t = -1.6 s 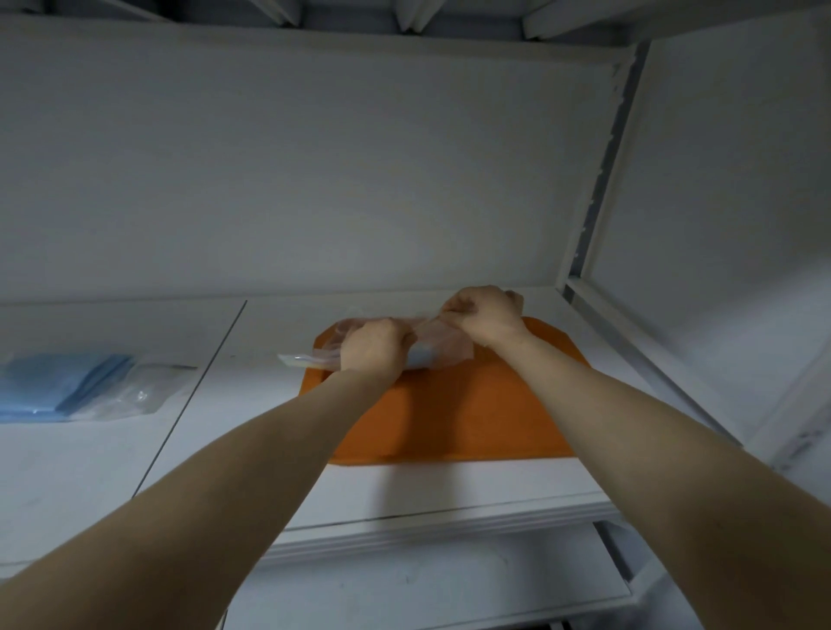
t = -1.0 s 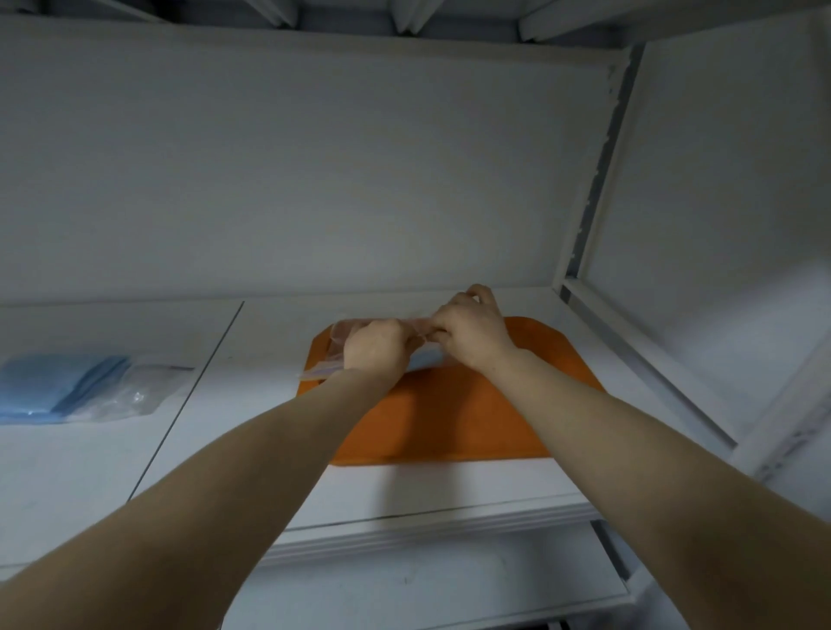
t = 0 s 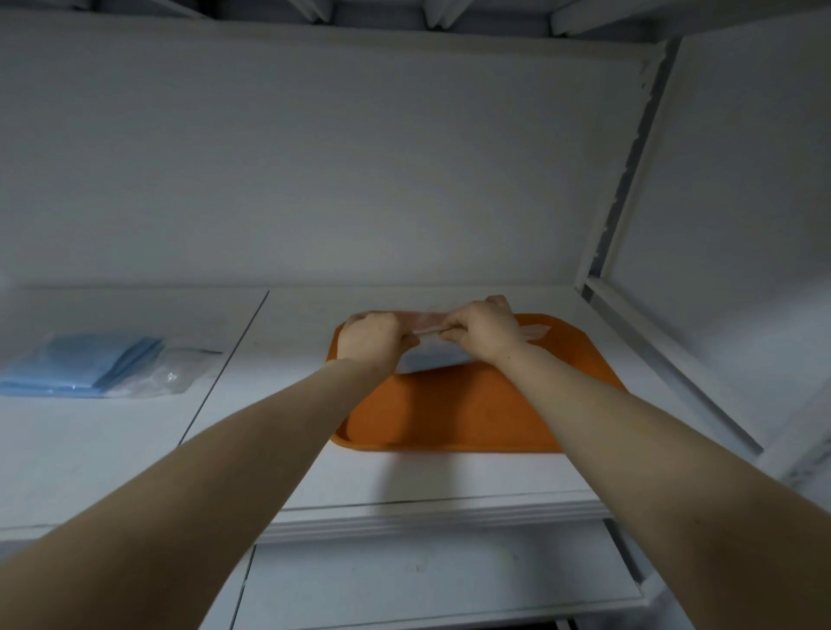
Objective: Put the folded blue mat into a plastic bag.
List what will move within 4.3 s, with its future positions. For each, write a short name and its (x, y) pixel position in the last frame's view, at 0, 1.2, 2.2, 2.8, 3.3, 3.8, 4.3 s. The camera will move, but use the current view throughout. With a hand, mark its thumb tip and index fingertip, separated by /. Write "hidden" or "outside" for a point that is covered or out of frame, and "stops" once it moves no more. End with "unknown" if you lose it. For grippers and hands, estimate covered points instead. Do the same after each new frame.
clear plastic bag with folded blue mat: (431, 348) (443, 364) (439, 363) (433, 365) (430, 371) (481, 353) (704, 464)
left hand: (416, 332)/(408, 331) (430, 374)/(446, 357) (447, 383)/(435, 356) (423, 366)/(417, 297) (439, 380)/(406, 363) (454, 333)/(455, 336) (630, 457)/(674, 402)
right hand: (437, 326)/(437, 325) (476, 356)/(489, 354) (454, 340)/(450, 343) (431, 327)/(428, 330) (449, 399)/(437, 372) (487, 345)/(484, 341) (730, 463)/(732, 472)

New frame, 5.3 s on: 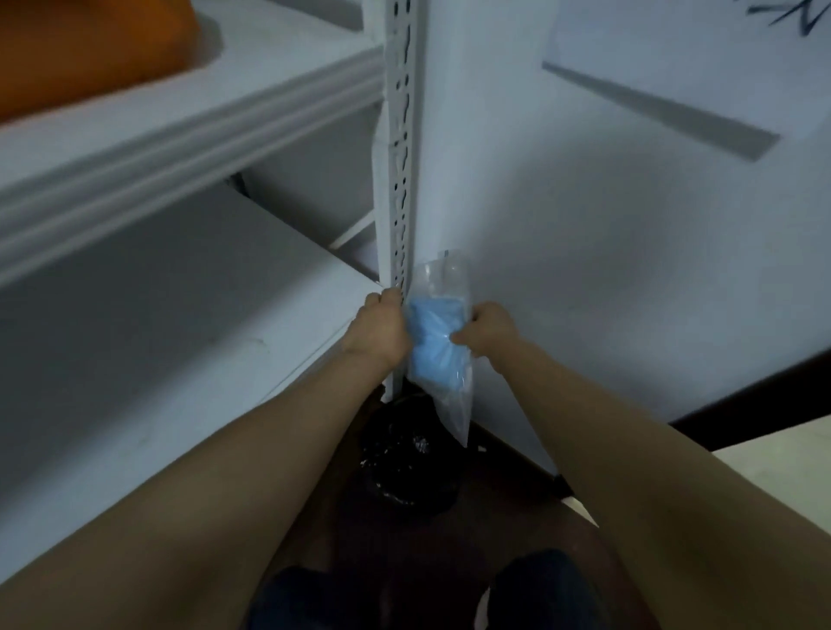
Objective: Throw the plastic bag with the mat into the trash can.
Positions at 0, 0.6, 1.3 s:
clear plastic bag with folded blue mat: (439, 342) (441, 417) (423, 442)
left hand: (398, 322)/(395, 293) (406, 433)/(396, 399) (407, 442)/(401, 439)
right hand: (458, 341)/(462, 337) (452, 421)/(454, 415) (436, 444)/(435, 449)

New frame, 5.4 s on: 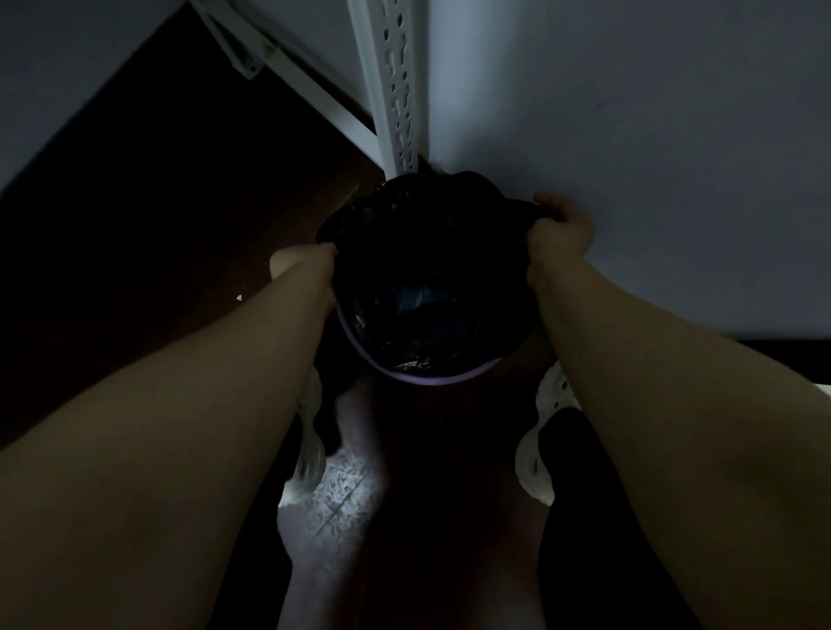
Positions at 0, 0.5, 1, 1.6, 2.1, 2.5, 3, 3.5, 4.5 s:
black drawstring trash bag: (431, 270) (431, 276) (425, 267) (435, 267) (424, 269) (430, 269) (429, 268) (421, 261) (395, 283)
left hand: (336, 252)/(330, 252) (312, 216)/(311, 213) (298, 203)/(302, 198) (423, 270)/(413, 236) (516, 309)/(493, 271) (521, 308)/(499, 262) (523, 273)/(519, 246) (530, 250)/(559, 183) (507, 264)/(493, 264)
right hand: (528, 228)/(531, 201) (531, 216)/(538, 194) (554, 200)/(551, 194) (519, 277)/(521, 270) (551, 271)/(553, 265) (546, 247)/(559, 253) (570, 221)/(572, 231) (564, 230)/(571, 243) (573, 219)/(591, 213)

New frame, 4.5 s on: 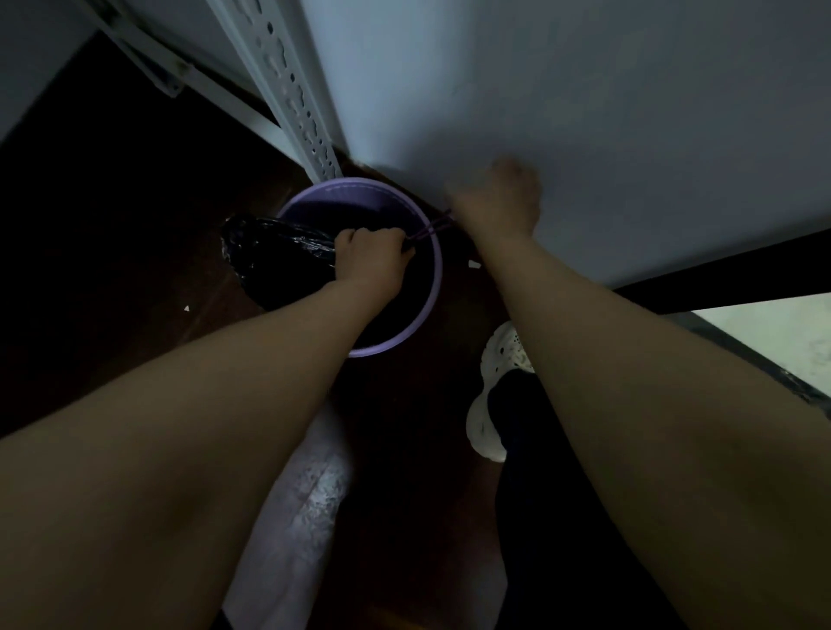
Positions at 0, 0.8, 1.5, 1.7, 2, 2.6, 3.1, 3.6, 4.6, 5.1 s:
black drawstring trash bag: (309, 266) (341, 260) (326, 271) (319, 264) (318, 282) (329, 297) (325, 298) (326, 307) (342, 298) (373, 280)
left hand: (409, 238)/(401, 241) (261, 250)/(263, 251) (290, 248)/(269, 239) (296, 246)/(284, 246) (262, 236)/(262, 234) (292, 259)/(294, 249) (261, 218)/(258, 218) (266, 251)/(270, 249) (230, 223)/(249, 229) (351, 239)/(359, 211)
right hand: (454, 191)/(476, 185) (412, 210)/(413, 213) (336, 244)/(329, 212) (296, 290)/(308, 251) (318, 275)/(314, 277) (305, 235)/(297, 220) (283, 255)/(294, 205) (300, 266)/(303, 246) (331, 273)/(321, 252) (417, 222)/(435, 213)

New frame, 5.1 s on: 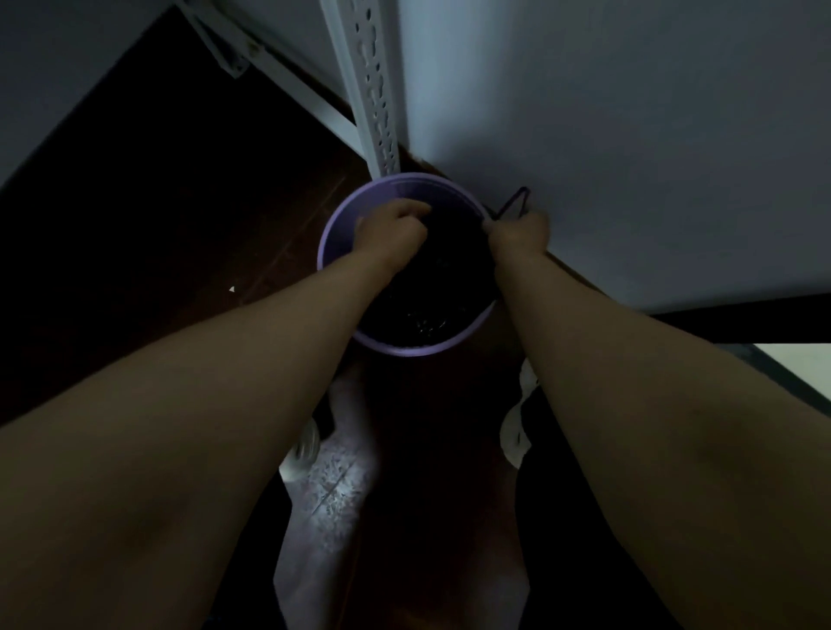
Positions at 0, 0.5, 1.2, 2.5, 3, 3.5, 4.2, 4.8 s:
black drawstring trash bag: (435, 279) (467, 292) (441, 296) (424, 282) (412, 281) (402, 306) (399, 291) (400, 290)
left hand: (423, 237)/(430, 209) (544, 258)/(510, 207) (451, 246)/(439, 259) (373, 273)/(366, 274) (358, 273)/(364, 270) (368, 251)/(371, 248) (356, 251)/(350, 250) (363, 241)/(354, 237)
right hand: (486, 224)/(502, 216) (521, 172)/(520, 209) (566, 149)/(546, 171) (494, 212)/(480, 217) (450, 200)/(446, 200) (367, 295)/(363, 213) (408, 268)/(409, 269) (387, 251)/(392, 254)

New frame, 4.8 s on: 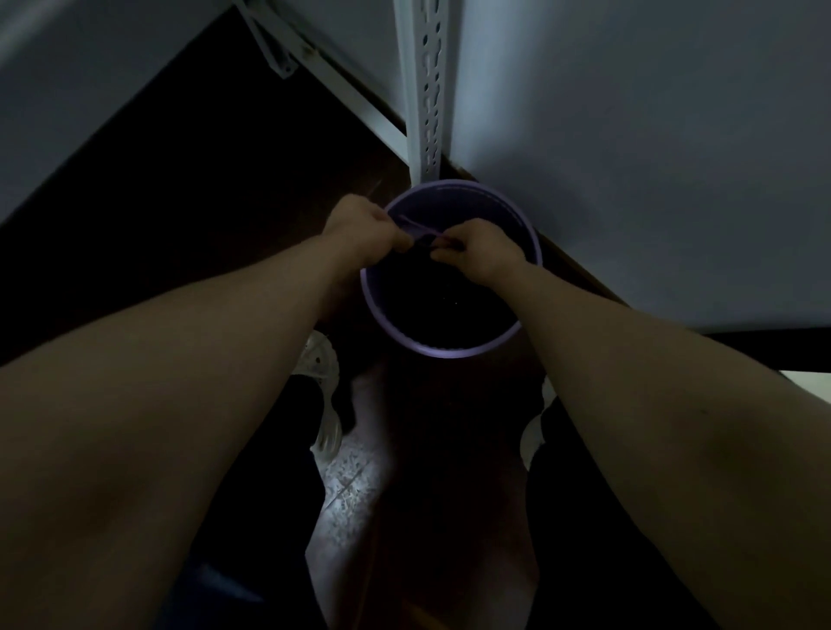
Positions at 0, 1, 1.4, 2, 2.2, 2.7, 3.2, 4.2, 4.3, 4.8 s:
black drawstring trash bag: (441, 292) (451, 281) (460, 294) (461, 278) (463, 284) (458, 298) (453, 291) (449, 296) stops
left hand: (412, 242)/(402, 238) (423, 222)/(416, 230) (494, 210)/(494, 205) (437, 235)/(413, 236) (444, 258)/(415, 262) (491, 189)/(473, 182) (443, 129)/(442, 210) (434, 234)/(449, 217) (435, 236)/(453, 208) (436, 219)/(444, 210)
right hand: (431, 253)/(434, 257) (501, 217)/(481, 224) (480, 227)/(466, 225) (475, 201)/(467, 197) (474, 186)/(467, 184) (471, 249)/(466, 255) (454, 220)/(452, 230) (457, 220)/(451, 205) (461, 220)/(457, 208) (445, 230)/(441, 226)

